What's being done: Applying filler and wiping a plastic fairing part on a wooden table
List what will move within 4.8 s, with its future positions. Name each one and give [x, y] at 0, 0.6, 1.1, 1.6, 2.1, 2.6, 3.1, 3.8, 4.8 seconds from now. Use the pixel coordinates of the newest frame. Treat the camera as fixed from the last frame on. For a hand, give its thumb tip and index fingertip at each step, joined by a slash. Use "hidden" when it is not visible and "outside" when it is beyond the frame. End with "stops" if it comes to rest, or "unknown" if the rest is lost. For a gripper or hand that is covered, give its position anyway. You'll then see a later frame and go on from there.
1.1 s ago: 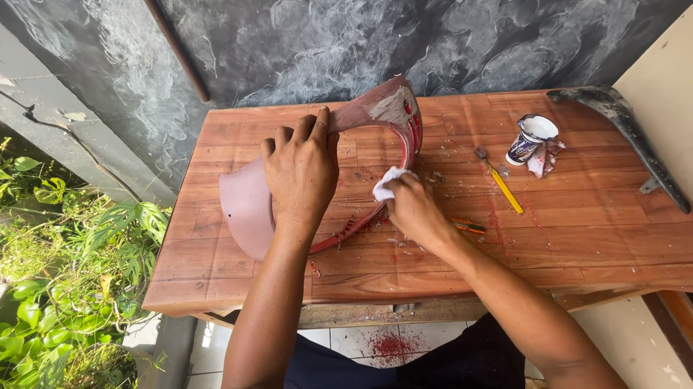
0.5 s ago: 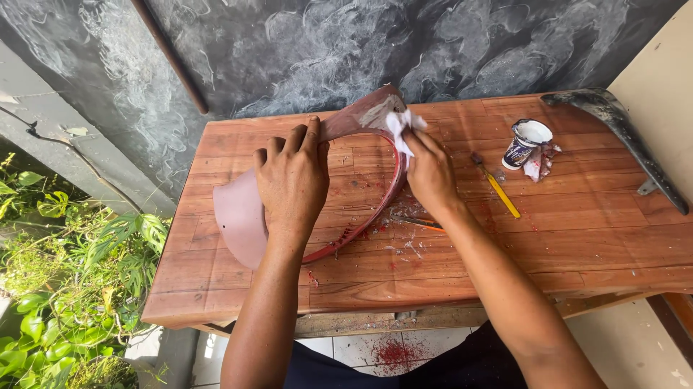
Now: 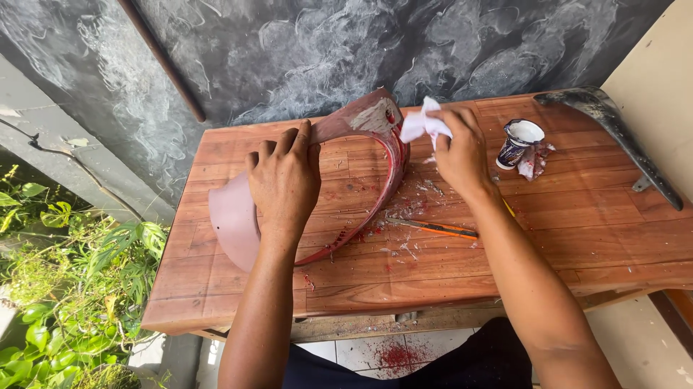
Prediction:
pink plastic fairing: [330, 171] [329, 171] [359, 207] [358, 206] [346, 206] [344, 217] [334, 207] [325, 202] [371, 190]
white wiping cloth: [423, 123] [424, 153] [456, 177] stops
orange utility knife: [437, 228] [437, 228] [445, 223] [477, 206] [442, 165] [456, 173] [465, 195] [402, 209] [375, 206]
left hand: [314, 147]/[306, 124] [305, 139]/[302, 121] [307, 151]/[312, 145] [323, 159]/[324, 140] [373, 242]/[369, 210] [301, 234]/[314, 211] [387, 232]/[388, 177] [325, 262]/[344, 199] [360, 244]/[374, 188]
right hand: [446, 136]/[431, 114] [436, 165]/[437, 153] [432, 231]/[430, 219] [467, 221]/[460, 209] [439, 167]/[435, 160] [439, 170]/[433, 171] [430, 190]/[433, 190] [404, 202]/[398, 194] [405, 211]/[395, 201]

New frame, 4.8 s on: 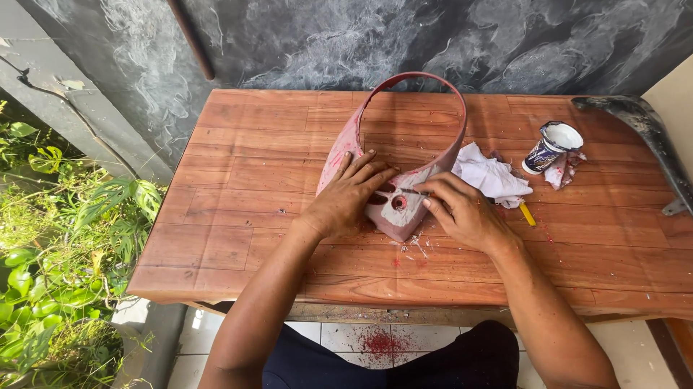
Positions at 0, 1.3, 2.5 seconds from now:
orange utility knife: [433, 196] [457, 193] [452, 187]
left hand: [371, 228]/[393, 171] [375, 231]/[377, 167] [371, 224]/[378, 166]
right hand: [426, 199]/[417, 188] [396, 221]/[397, 221] [389, 213]/[390, 216]

